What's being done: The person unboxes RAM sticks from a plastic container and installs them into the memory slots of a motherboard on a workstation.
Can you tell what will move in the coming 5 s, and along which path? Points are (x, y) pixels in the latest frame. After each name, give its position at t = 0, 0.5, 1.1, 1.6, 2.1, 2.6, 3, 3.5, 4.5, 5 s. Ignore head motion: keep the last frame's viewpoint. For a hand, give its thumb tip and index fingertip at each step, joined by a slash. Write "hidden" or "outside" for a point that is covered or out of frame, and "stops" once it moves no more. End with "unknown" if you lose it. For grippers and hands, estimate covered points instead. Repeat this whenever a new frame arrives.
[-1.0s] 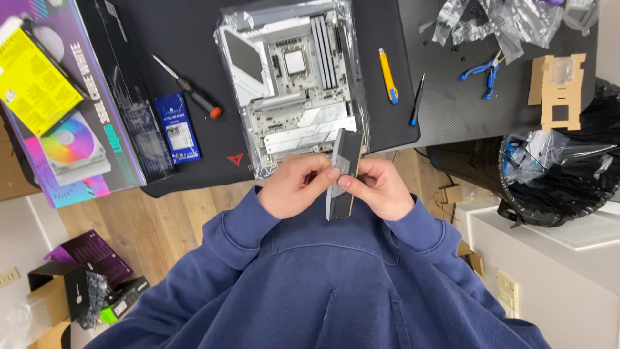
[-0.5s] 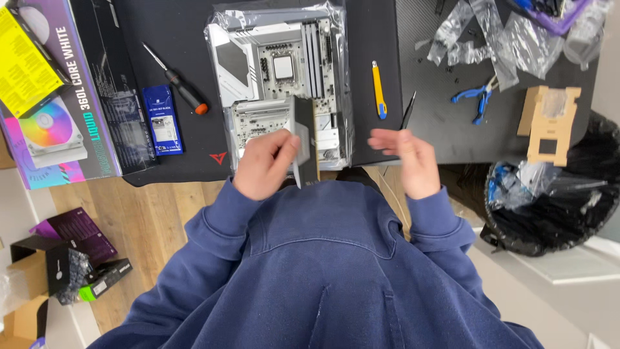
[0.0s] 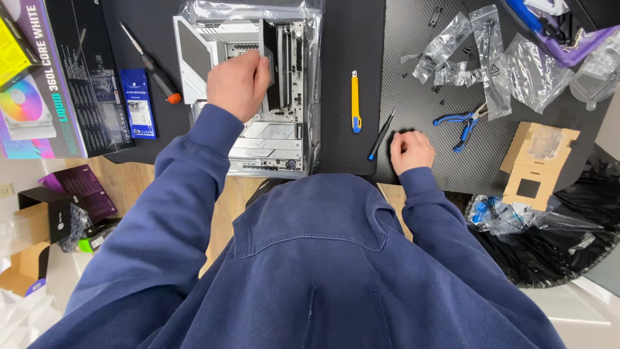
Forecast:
gray and black RAM stick: (269, 65) (280, 67) stops
left hand: (263, 61)/(251, 81) (281, 64)/(268, 82) (282, 63)/(270, 81) (283, 62)/(272, 79) (284, 64)/(272, 81) (285, 65)/(272, 80) (284, 64)/(271, 80) (286, 64)/(272, 78) (289, 62)/(272, 78) (289, 59)/(272, 78)

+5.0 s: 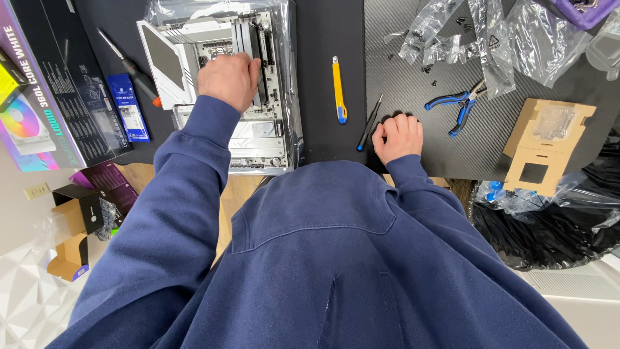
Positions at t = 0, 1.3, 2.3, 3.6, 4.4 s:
left hand: (257, 56)/(243, 77) (257, 59)/(243, 24) (265, 62)/(246, 25) unknown
right hand: (381, 125)/(389, 131) (382, 126)/(389, 131) (382, 126)/(389, 132) (311, 128)/(325, 115) (258, 100)/(285, 92)

